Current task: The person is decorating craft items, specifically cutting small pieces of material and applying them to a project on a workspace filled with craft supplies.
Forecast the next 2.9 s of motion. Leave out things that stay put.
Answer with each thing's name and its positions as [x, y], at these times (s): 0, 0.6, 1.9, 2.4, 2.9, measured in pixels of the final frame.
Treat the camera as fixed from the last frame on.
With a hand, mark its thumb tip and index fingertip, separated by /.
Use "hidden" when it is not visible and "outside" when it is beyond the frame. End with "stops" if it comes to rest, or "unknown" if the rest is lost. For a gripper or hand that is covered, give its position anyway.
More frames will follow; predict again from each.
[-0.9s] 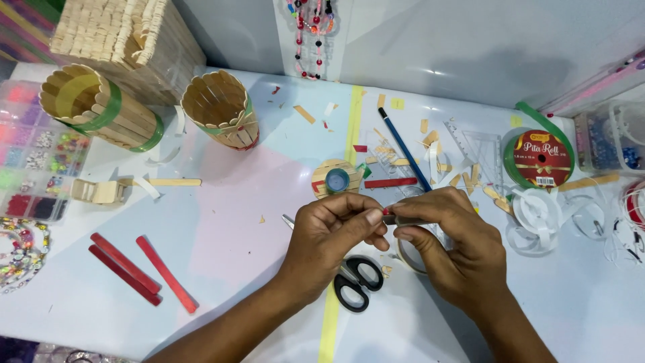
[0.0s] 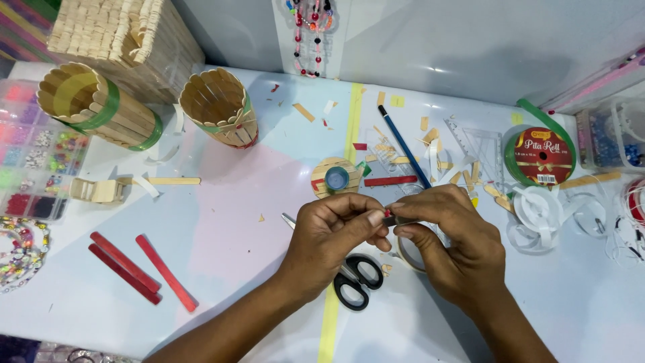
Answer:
right hand: [397, 227]/[397, 212] [401, 227]/[396, 219] [394, 220]/[394, 211] [395, 221]/[399, 207] [406, 216]/[397, 206]

